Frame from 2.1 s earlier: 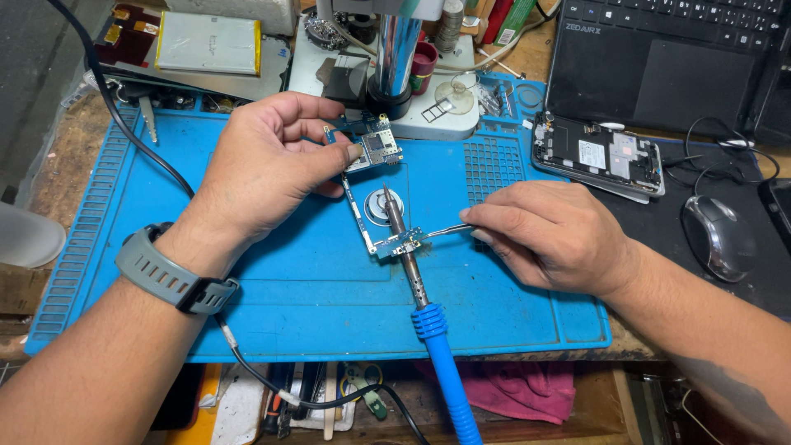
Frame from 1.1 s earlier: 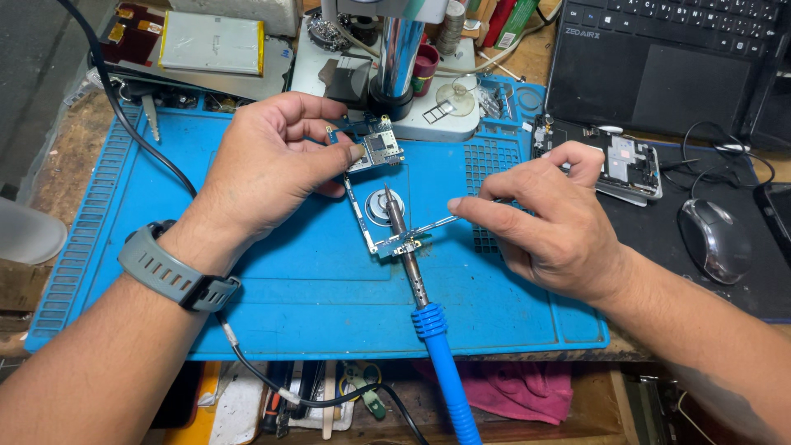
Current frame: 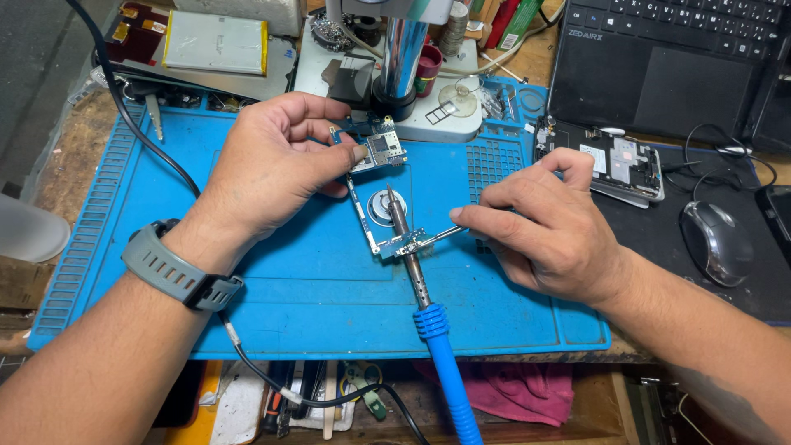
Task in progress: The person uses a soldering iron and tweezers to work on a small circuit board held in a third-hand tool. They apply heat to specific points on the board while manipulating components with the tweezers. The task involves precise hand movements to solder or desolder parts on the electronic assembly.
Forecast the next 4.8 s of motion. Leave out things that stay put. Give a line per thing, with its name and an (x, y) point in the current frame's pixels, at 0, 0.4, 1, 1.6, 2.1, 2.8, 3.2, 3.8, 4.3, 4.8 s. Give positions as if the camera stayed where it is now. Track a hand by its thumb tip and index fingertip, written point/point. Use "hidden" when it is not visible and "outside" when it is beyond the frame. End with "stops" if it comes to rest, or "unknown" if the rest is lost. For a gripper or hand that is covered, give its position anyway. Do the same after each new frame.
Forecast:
curved metal tweezers: (451, 231) (451, 232) (457, 228) (470, 234) (462, 249) stops
right hand: (480, 228)/(458, 217) (472, 230)/(458, 219) (477, 230)/(468, 214) (488, 236)/(481, 218) (490, 248)/(477, 235) (483, 252)/(477, 238) stops

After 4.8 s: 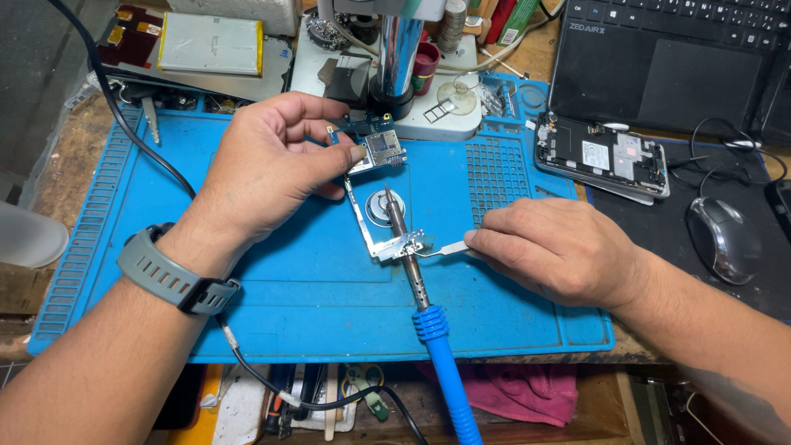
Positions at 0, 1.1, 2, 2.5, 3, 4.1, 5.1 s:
left hand: (355, 151)/(350, 113) (351, 148)/(347, 114) (357, 167)/(350, 109) (356, 176)/(352, 107) stops

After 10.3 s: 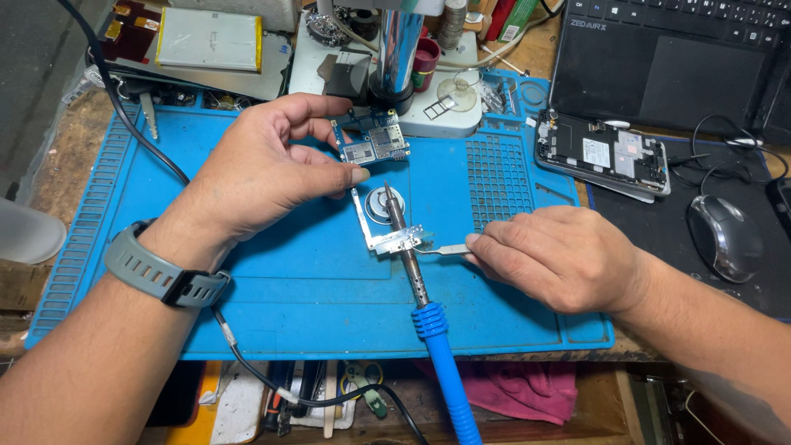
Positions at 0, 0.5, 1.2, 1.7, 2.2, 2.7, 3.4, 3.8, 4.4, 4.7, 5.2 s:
left hand: (353, 174)/(350, 105) (353, 175)/(350, 106) (353, 175)/(349, 109) (355, 176)/(349, 109) (351, 153)/(342, 108) stops

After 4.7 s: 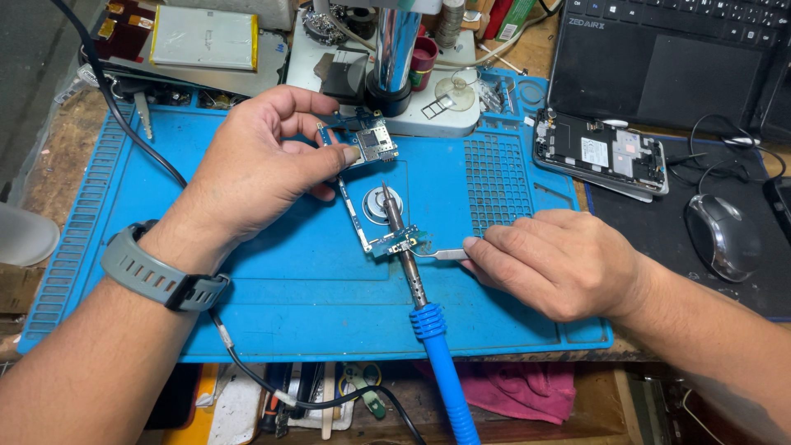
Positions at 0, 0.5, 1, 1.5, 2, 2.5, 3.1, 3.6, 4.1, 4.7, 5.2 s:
right hand: (466, 255)/(474, 240) (467, 256)/(475, 240) (470, 253)/(478, 240) (469, 251)/(475, 241) (467, 255)/(471, 243) (464, 256)/(470, 245) (462, 258)/(471, 244) (470, 259)/(466, 239) (491, 262)/(479, 240) (504, 258)/(480, 237) (492, 259)/(469, 243)

